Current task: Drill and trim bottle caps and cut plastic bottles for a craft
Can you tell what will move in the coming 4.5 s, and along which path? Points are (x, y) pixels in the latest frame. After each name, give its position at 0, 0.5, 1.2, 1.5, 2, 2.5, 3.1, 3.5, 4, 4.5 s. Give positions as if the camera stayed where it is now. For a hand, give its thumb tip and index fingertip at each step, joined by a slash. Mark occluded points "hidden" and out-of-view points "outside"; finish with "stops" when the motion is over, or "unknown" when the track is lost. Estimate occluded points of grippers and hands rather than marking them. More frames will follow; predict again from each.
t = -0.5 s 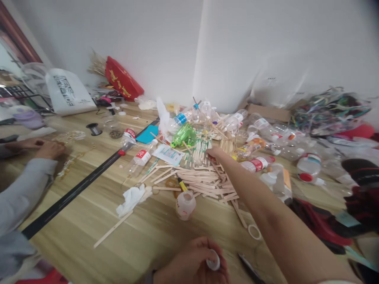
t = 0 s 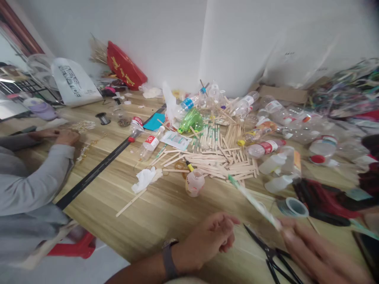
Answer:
white bottle cap: hidden hidden (217, 222) (231, 237) (229, 232) (226, 219) (241, 222) (274, 259) (272, 265) (275, 272)
green and clear chopstick wrapper: hidden (259, 263) (333, 267) (359, 268) (340, 256) stops
wooden chopstick: hidden (213, 211) (231, 223) (255, 253) (234, 230) (245, 232) (244, 230) (235, 218) (244, 226) (244, 226)
wooden chopstick: hidden (215, 210) (238, 224) (257, 249) (238, 230) (253, 244) (251, 241) (243, 231) (254, 252) (241, 241)
left hand: (232, 217)/(241, 227) (252, 239)/(259, 264) (225, 201)/(223, 208) (244, 218)/(239, 225) (240, 212)/(238, 221) (225, 210)/(229, 207) (244, 223)/(241, 211) (287, 269)/(281, 249) outside/(283, 261) outside/(279, 262)

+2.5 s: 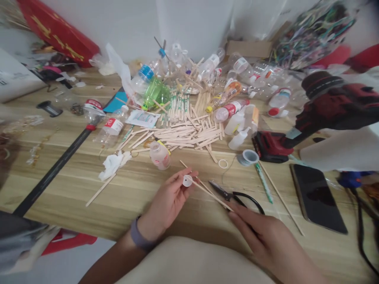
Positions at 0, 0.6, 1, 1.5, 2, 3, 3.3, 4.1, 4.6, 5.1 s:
white bottle cap: (187, 181) (197, 180) (215, 201) (213, 206) (219, 210) (199, 192) (202, 194) (211, 199) (202, 196) (200, 195)
black scissors: (230, 196) (230, 196) (230, 196) (230, 196) (230, 196) (230, 196) (230, 196) (230, 196) (230, 200) (256, 215)
wooden chopstick: (205, 187) (203, 185) (195, 177) (203, 183) stops
wooden chopstick: (210, 194) (208, 192) (201, 186) (208, 200) (198, 195) (226, 179) (222, 181) stops
left hand: (186, 174)/(191, 170) (198, 180)/(199, 170) (220, 206)/(224, 192) (225, 221)/(224, 201) (226, 222)/(224, 202) (207, 201)/(204, 180) (207, 200)/(209, 182) (212, 197)/(212, 193) (206, 194)/(195, 199) (199, 190)/(206, 188)
right hand: (231, 215)/(218, 202) (229, 216)/(216, 206) (221, 209)/(215, 212) (226, 210)/(225, 225) (220, 210)/(219, 225) (242, 193)/(237, 185) (210, 197)/(205, 191) (212, 194)/(215, 204) (241, 209)/(232, 197) (240, 227)/(236, 198)

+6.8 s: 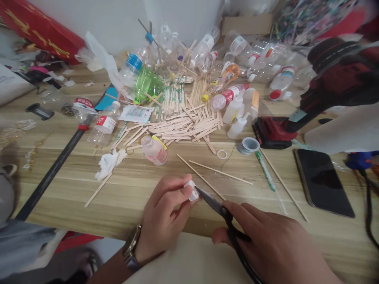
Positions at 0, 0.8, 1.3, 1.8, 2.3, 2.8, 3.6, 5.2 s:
black scissors: (227, 215) (231, 215) (231, 212) (230, 212) (238, 206) (234, 208) (247, 207) (235, 210)
left hand: (190, 197)/(195, 193) (191, 199)/(200, 198) (191, 199)/(202, 196) (198, 203)/(193, 190) (201, 201)/(193, 186) (197, 201)/(196, 188) (200, 202)/(194, 184) (197, 205)/(193, 195)
right hand: (222, 223)/(223, 212) (218, 235)/(226, 210) (217, 228)/(229, 209) (227, 215)/(229, 210) (227, 217)/(232, 198) (227, 224)/(233, 203) (237, 221)/(239, 199) (220, 223)/(230, 205)

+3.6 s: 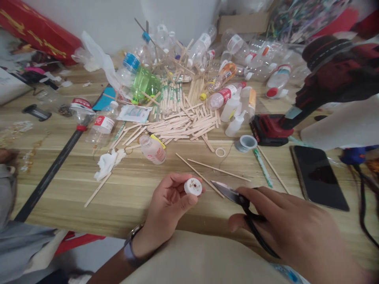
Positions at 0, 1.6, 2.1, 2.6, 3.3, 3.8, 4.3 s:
black scissors: (243, 202) (232, 206) (229, 211) (229, 209) (235, 207) (231, 209) (237, 203)
left hand: (197, 198)/(191, 181) (195, 202)/(190, 192) (193, 200)/(193, 195) unknown
right hand: (234, 216)/(236, 195) (218, 219)/(227, 201) (217, 222)/(225, 208) (224, 220)/(229, 209) (222, 231)/(230, 206) (224, 225)/(233, 209) (226, 220)/(232, 192)

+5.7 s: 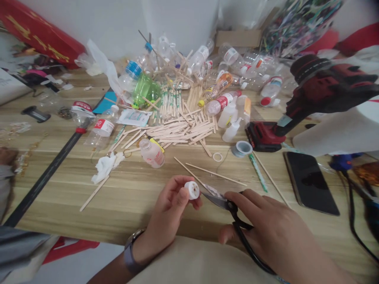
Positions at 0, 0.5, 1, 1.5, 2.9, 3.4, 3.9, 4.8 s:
black scissors: (232, 207) (225, 208) (230, 200) (216, 204) (220, 205) (224, 198) (225, 208) (226, 206)
left hand: (186, 187)/(193, 183) (187, 189)/(191, 183) (184, 178)/(195, 182) (176, 181)/(188, 180) (181, 179)/(193, 182) (184, 176)/(195, 183) (192, 191)/(192, 180) (189, 184)/(194, 181)
right hand: (217, 222)/(224, 201) (216, 214)/(227, 204) (220, 219)/(225, 196) (209, 212)/(217, 204) (208, 215)/(220, 202) (211, 219)/(220, 195) (212, 220)/(223, 206) (213, 226)/(222, 201)

